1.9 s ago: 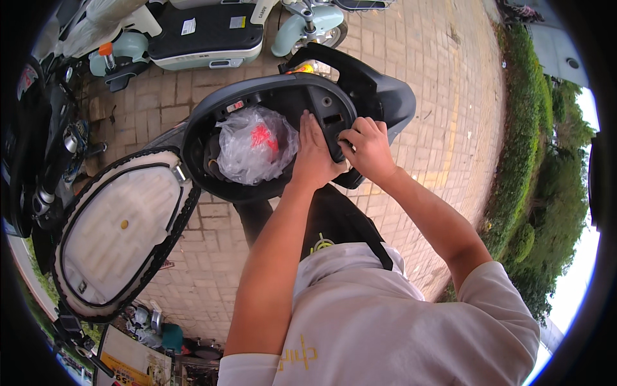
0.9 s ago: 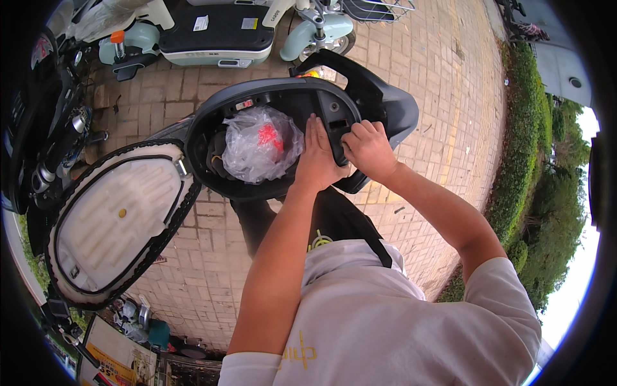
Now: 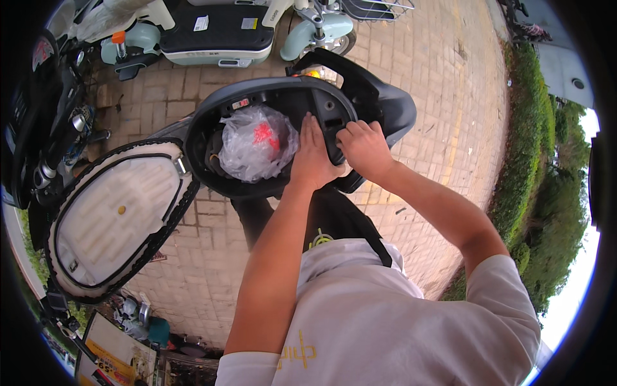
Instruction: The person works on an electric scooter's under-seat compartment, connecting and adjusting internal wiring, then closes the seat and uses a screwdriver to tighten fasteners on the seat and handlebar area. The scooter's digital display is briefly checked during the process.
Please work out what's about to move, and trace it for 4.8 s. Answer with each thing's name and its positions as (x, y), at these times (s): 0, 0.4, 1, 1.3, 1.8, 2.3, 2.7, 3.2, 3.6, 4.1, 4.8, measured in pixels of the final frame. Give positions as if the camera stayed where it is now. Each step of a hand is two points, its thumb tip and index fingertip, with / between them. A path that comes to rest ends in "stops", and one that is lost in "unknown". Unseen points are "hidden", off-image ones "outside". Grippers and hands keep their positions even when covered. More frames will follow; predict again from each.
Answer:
green-handled screwdriver: hidden hidden hidden hidden hidden hidden hidden (293, 239) (293, 239) (293, 239) (279, 246)
black key fob: hidden hidden hidden hidden hidden hidden hidden hidden (197, 169) (196, 162) (195, 237)
left hand: (342, 164)/(311, 117) (344, 142)/(311, 113) (344, 142)/(314, 114) (345, 140)/(314, 112) (348, 139)/(315, 112) (355, 135)/(330, 110) (291, 207)/(274, 194) (265, 255)/(266, 249) (307, 253)/(307, 252) (283, 245)/(293, 250) (274, 245)/(271, 245)
right hand: (347, 144)/(345, 141) (357, 123)/(354, 114) (338, 112)/(340, 106) (341, 111)/(339, 104) (345, 102)/(344, 97) (349, 93)/(350, 90) (336, 99)/(335, 90) (213, 179)/(214, 170) (242, 199)/(238, 191) (201, 160)/(192, 146) (202, 233)/(196, 228)

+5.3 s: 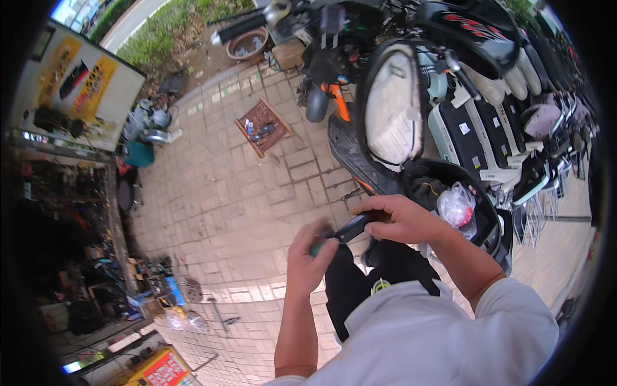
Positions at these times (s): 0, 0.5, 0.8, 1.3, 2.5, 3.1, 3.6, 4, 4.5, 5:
green-handled screwdriver: (317, 247) (417, 269) (411, 258) (368, 217) (353, 208) (356, 203) (346, 201) (305, 186) (293, 120) hidden
black key fob: (353, 228) (442, 224) (437, 217) (403, 174) (398, 169) (397, 164) (396, 157) (360, 167) (318, 131) (342, 103)
left hand: (330, 242)/(327, 230) (438, 247)/(435, 240) (433, 239)/(430, 231) (391, 191)/(394, 188) (381, 180)/(383, 186) (382, 175)/(383, 185) (375, 180)/(378, 179) (326, 170)/(324, 174) (303, 120)/(300, 121) (348, 70)/(344, 70)
right hand: (368, 230)/(352, 212) (452, 239)/(449, 236) (444, 224)/(440, 223) (409, 182)/(402, 172) (399, 172)/(393, 167) (399, 165)/(393, 163) (400, 160)/(396, 158) (360, 171)/(359, 159) (308, 126)/(309, 118) (337, 97)/(341, 98)

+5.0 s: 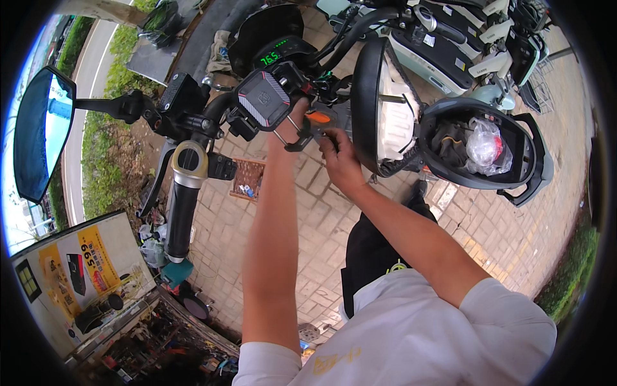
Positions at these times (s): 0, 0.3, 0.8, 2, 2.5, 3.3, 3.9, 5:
green-handled screwdriver: hidden hidden hidden hidden hidden hidden (322, 205) (536, 191)
left hand: (307, 102)/(300, 101) (311, 88)/(303, 91) (282, 109)/(273, 103) (295, 92)/(297, 82) (292, 89)/(293, 83) (289, 89)/(292, 86) (308, 174)/(314, 171) (512, 190)/(502, 173)
right hand: (319, 139)/(321, 133) (321, 129)/(318, 125) (306, 103)/(300, 104) (305, 113)/(307, 112) (297, 100)/(298, 102) (296, 100)/(302, 101) (346, 213)/(336, 203) (530, 198)/(538, 184)

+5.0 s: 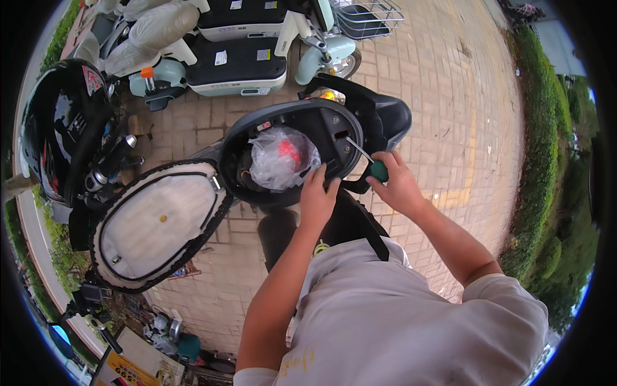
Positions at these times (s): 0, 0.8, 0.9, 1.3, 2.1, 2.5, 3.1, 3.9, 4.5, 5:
green-handled screwdriver: (375, 167) (365, 159) (366, 158) (354, 152) (346, 141) (345, 153) (354, 137) (361, 146) stops
left hand: (340, 182)/(322, 167) (364, 157)/(329, 132) (363, 157)/(330, 133) (352, 157)/(349, 148) (349, 147)/(345, 135) (346, 151)/(346, 141) (344, 161)/(337, 146) (358, 142)/(363, 145) (355, 153)/(344, 149) (363, 162)/(336, 140)
right hand: (367, 182)/(374, 156) (366, 170)/(361, 147) (366, 167)/(359, 146) (365, 166)/(356, 149) (352, 158)/(349, 136) (343, 160)/(343, 138) (351, 152)/(355, 132) (361, 147)/(362, 128) (366, 159)/(353, 138) (376, 160)/(364, 155)

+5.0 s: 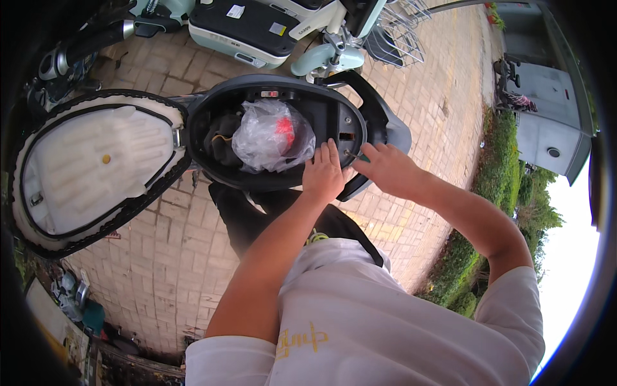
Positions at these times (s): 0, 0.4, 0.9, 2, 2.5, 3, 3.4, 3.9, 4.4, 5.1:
green-handled screwdriver: (363, 158) (370, 155) (370, 169) (364, 162) (367, 163) (368, 162) (368, 162) (373, 171) (366, 174) (368, 163)
left hand: (346, 171)/(329, 140) (350, 172)/(330, 141) (351, 172)/(330, 140) (347, 160)/(347, 151) (346, 160)/(341, 130) (351, 166)/(327, 129) (356, 166)/(328, 128) (358, 167)/(332, 128) stops
right hand: (372, 173)/(362, 164) (356, 166)/(362, 166) (360, 162)/(364, 154) (360, 167)/(359, 148) (362, 174)/(360, 153) (366, 175)/(361, 166) (358, 168)/(364, 157) (360, 163)/(363, 169) (358, 164)/(359, 170) (358, 155)/(364, 159)

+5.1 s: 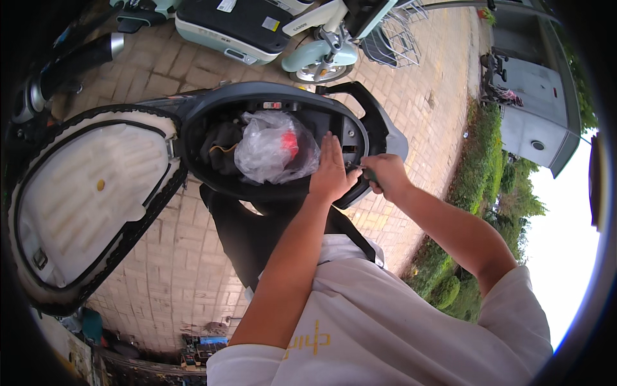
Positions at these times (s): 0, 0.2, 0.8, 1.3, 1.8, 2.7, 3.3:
left hand: (357, 172)/(333, 137) (358, 171)/(332, 136) (358, 169)/(333, 135) (356, 170)/(332, 135) (358, 169)/(333, 134) (342, 164)/(334, 146) (331, 160)/(333, 150)
right hand: (360, 166)/(364, 170) (361, 176)/(366, 166) (362, 183)/(365, 168) (354, 186)/(361, 169) (364, 184)/(370, 167) (343, 181)/(349, 162) (341, 173)/(352, 158)

